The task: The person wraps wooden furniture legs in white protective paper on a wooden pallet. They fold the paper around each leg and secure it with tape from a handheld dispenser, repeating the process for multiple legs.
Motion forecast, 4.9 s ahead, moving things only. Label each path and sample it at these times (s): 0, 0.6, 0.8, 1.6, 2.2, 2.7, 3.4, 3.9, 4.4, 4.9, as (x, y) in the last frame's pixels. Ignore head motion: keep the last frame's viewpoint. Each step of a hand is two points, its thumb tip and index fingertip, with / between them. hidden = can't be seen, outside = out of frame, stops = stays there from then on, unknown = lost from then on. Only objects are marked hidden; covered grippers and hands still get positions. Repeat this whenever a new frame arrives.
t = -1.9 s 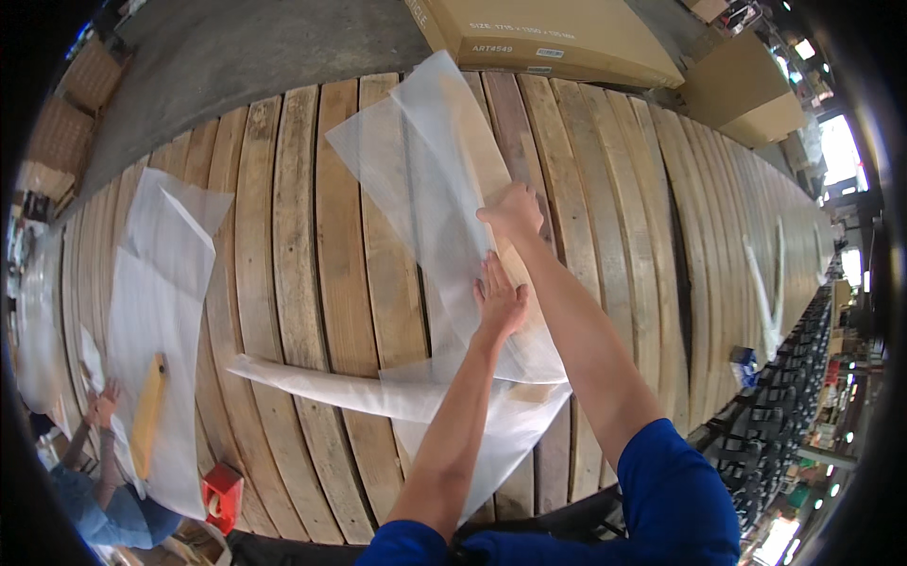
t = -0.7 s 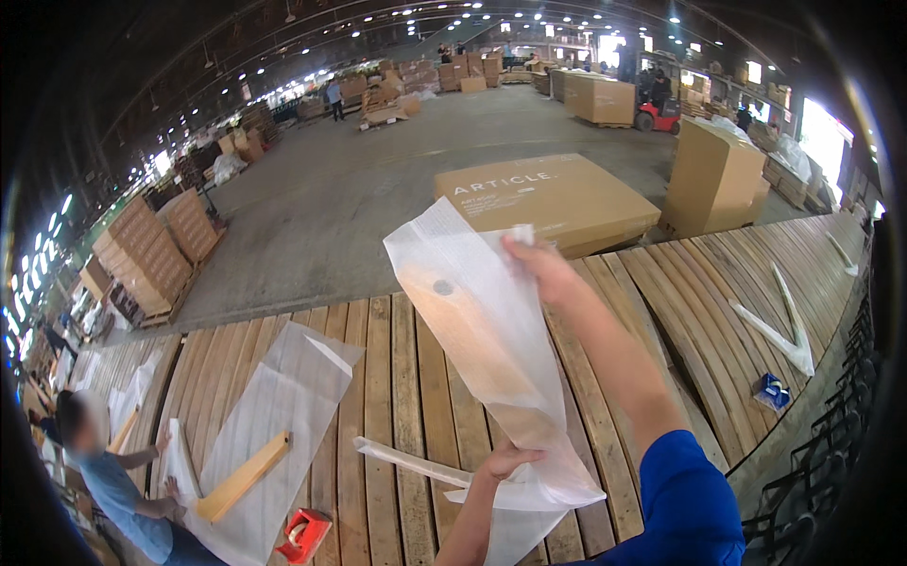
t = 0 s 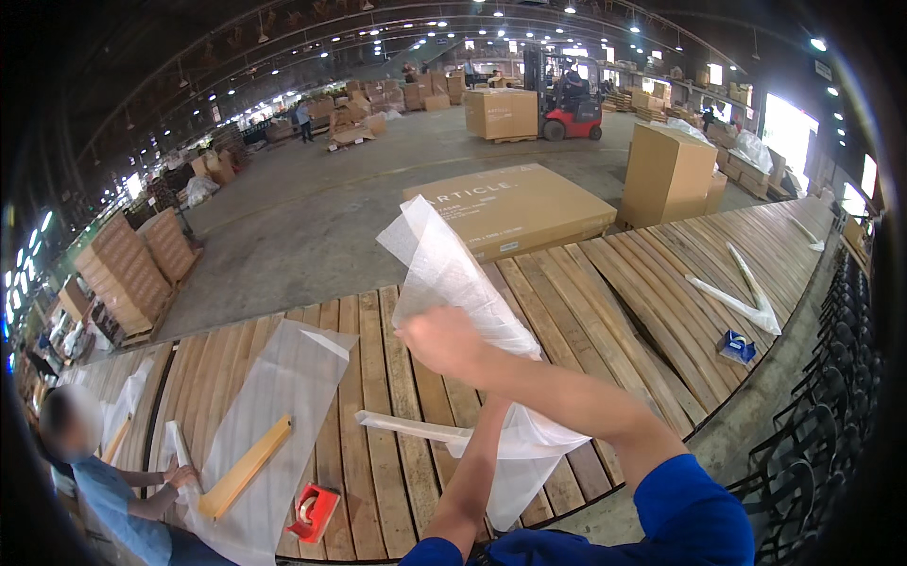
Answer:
V-shaped wooden furniture leg: (496, 354) (489, 360) (480, 380) (479, 367) (508, 442) (491, 430) (475, 421) (476, 430) (471, 440) (468, 438)
white protective wrapping sheet: (468, 304) (479, 355) (466, 375) (478, 373) (517, 453) (505, 437) (493, 426) (495, 430) (490, 440) (487, 439)
blue tape dispenser: (735, 347) (735, 347) (735, 347) (735, 347) (735, 347) (736, 352) (653, 404) (626, 412) stops
left hand: (537, 367)/(521, 342) (459, 355)/(472, 344) (444, 372)/(454, 361) (445, 374)/(432, 347) (355, 374)/(345, 368) (399, 359)/(380, 354) (382, 388)/(375, 373) (402, 423)/(389, 396) (402, 440)/(396, 413) (396, 434)/(390, 406)
right hand: (407, 335)/(420, 337) (470, 274)/(463, 282) (415, 320)/(402, 353) (470, 344)/(462, 341) (682, 395)/(684, 385) (733, 358)/(731, 339) (629, 403)/(643, 393) (621, 432)/(627, 437) (631, 422)/(631, 429) (640, 449)/(641, 459)

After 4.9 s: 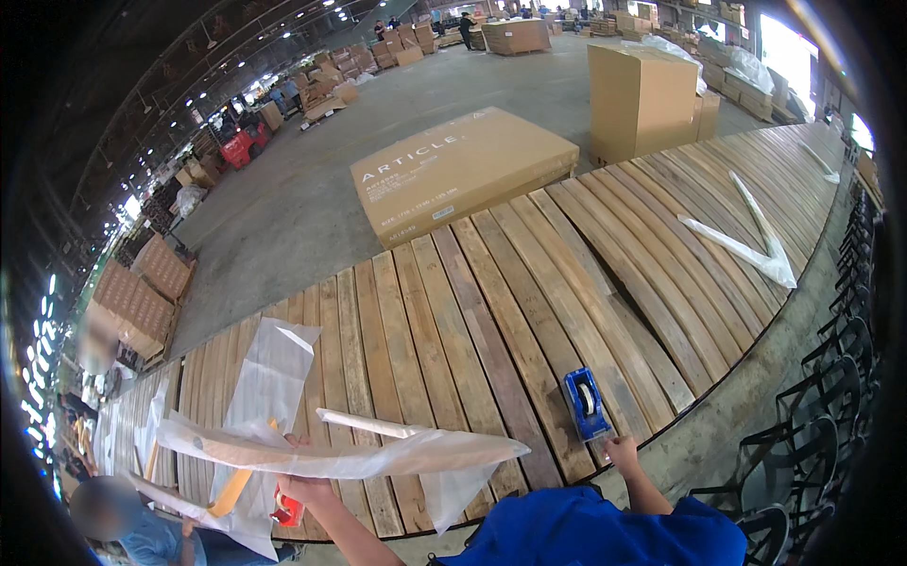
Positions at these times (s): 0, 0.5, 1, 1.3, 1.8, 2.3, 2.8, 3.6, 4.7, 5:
V-shaped wooden furniture leg: (347, 461) (341, 460) (298, 487) (283, 497) (277, 478) (266, 463) (295, 409) (433, 348) (501, 383) (501, 407)
white protective wrapping sheet: (368, 461) (368, 458) (332, 482) (323, 491) (315, 474) (302, 461) (328, 411) (435, 344) (497, 444) (494, 456)
left hand: (270, 463)/(270, 435) (278, 460)/(280, 436) (285, 487)/(285, 455) (291, 493)/(285, 449) (296, 481)/(307, 429) (288, 470)/(311, 428) (295, 411)/(304, 373) (463, 427)/(457, 426) (467, 460)/(461, 457) (467, 458)/(463, 455)
right hand: (607, 441)/(609, 452) (606, 452)/(610, 455) (301, 431)/(312, 442) (279, 473)/(295, 478) (292, 463)/(317, 471) (303, 454)/(332, 473) (344, 421)/(379, 412) (452, 404)/(468, 388) (500, 398)/(518, 405) (497, 393)/(518, 395)

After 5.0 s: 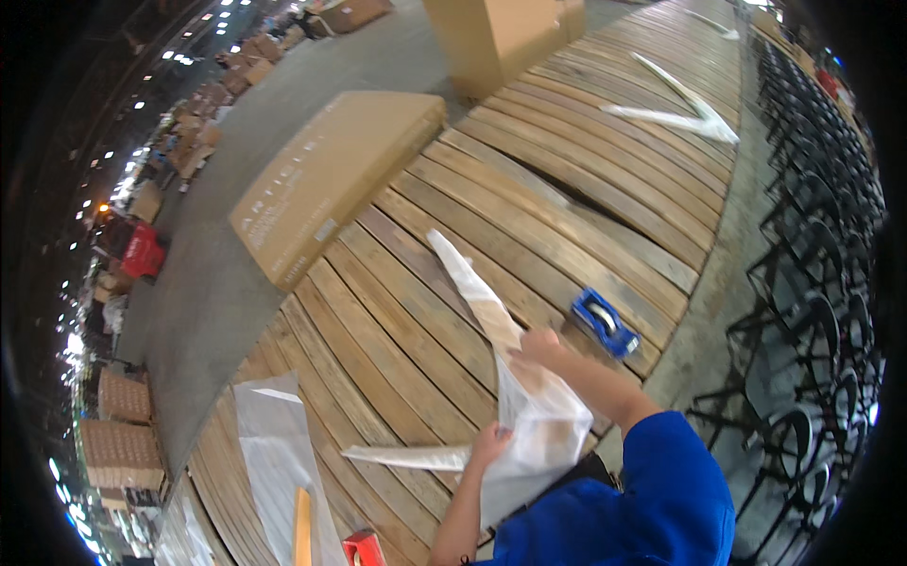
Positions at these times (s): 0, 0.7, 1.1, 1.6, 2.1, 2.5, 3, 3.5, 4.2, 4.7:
white protective wrapping sheet: (537, 417) (529, 440) (529, 434) (527, 407) (531, 400) (533, 407) (531, 407) (531, 403) (533, 402) (539, 402)
left hand: (512, 433)/(505, 431) (507, 431)/(503, 432) (506, 425)/(501, 427) (505, 431)/(500, 431) (539, 434)/(525, 428) (533, 431)/(524, 430) (545, 428)/(539, 426) (532, 431)/(529, 432) (534, 432)/(531, 432) (538, 435)/(533, 428)
right hand: (508, 354)/(528, 346) (507, 506)/(516, 516) (504, 491)/(505, 495) (523, 423)/(520, 425) (524, 411)/(517, 419) (540, 403)/(532, 395) (546, 424)/(542, 416) (622, 328)/(627, 319) (617, 328)/(620, 335) (632, 353)/(637, 353)

